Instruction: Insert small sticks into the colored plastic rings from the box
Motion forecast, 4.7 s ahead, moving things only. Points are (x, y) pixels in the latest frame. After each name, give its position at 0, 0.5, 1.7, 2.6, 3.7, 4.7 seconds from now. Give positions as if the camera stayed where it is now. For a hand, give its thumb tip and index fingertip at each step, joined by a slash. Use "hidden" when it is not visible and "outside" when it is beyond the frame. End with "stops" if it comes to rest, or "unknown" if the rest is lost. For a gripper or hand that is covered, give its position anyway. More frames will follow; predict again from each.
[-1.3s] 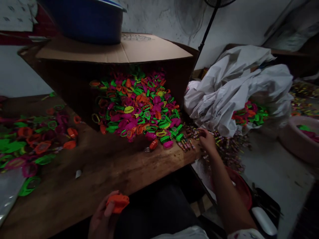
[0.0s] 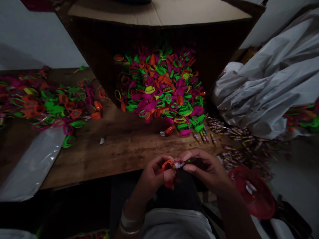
orange plastic ring: (169, 130) (169, 130) (169, 130) (157, 153) (160, 163) hidden
small wrapped stick: (196, 137) (196, 137) (196, 137) (181, 144) (171, 159) hidden
left hand: (176, 171)/(172, 164) (172, 172)/(171, 163) (141, 120)/(144, 118) (161, 146)/(160, 144) (172, 169)/(168, 164) (123, 124)/(122, 120)

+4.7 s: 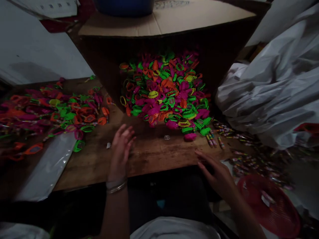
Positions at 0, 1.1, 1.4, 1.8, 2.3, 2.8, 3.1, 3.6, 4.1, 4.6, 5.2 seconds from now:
pink plastic ring: hidden hidden (160, 124) (166, 137) (174, 138) (160, 147) (163, 151) (155, 158) (159, 170) (162, 169) (161, 165)
small wrapped stick: (209, 141) (213, 139) (203, 146) (172, 142) (179, 142) (166, 162) (167, 169) (177, 163) (177, 159) (171, 162) (170, 160)
left hand: (127, 129)/(126, 125) (153, 121)/(155, 120) (161, 122)/(159, 123) (165, 135)/(162, 135) (155, 131)/(154, 123) (154, 145)/(161, 141) (158, 150)/(158, 142) (151, 149)/(152, 147) (160, 151)/(165, 159) (159, 149)/(165, 165) (170, 156)/(166, 162)
right hand: (200, 162)/(195, 152) (208, 148)/(209, 148) (199, 149)/(199, 146) (171, 141)/(169, 139) (177, 141)/(175, 139) (166, 163)/(159, 159) (169, 168)/(159, 167) (177, 165)/(171, 161) (178, 160)/(177, 156) (171, 163)/(168, 160) (171, 158)/(168, 155)

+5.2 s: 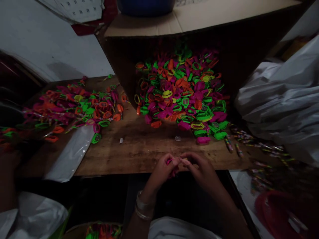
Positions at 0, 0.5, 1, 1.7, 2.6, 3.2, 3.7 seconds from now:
pink plastic ring: (149, 119) (149, 119) (149, 117) (187, 164) (174, 163) (180, 168) (178, 167)
small wrapped stick: (229, 145) (229, 145) (229, 145) (229, 145) (213, 152) (191, 166) (190, 166)
left hand: (182, 158)/(177, 163) (136, 129)/(138, 126) (150, 111)/(150, 112) (189, 166)/(184, 155) (180, 160)/(177, 157) (191, 173)/(185, 168) (186, 165)/(183, 169)
right hand: (184, 160)/(180, 157) (200, 162)/(197, 154) (215, 168)/(210, 159) (189, 158)/(186, 156) (203, 152)/(206, 150) (195, 163)/(192, 161) (193, 165)/(190, 165)

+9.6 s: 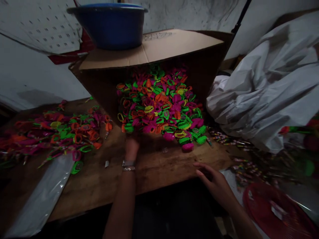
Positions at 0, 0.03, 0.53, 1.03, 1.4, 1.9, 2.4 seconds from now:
pink plastic ring: (135, 135) (134, 135) (141, 148) (161, 169) (166, 175) (165, 176) (111, 149)
small wrapped stick: (209, 142) (209, 142) (211, 142) (198, 154) (182, 171) (179, 172) (113, 137)
left hand: (139, 137)/(140, 136) (140, 137)/(141, 136) (145, 150)/(139, 144) (171, 171)/(169, 164) (181, 179)/(174, 173) (175, 174)/(173, 175) (106, 149)/(119, 146)
right hand: (196, 170)/(192, 165) (198, 170)/(194, 165) (212, 147)/(208, 144) (198, 155)/(195, 151) (184, 172)/(180, 168) (183, 173)/(175, 174) (185, 169)/(182, 157)

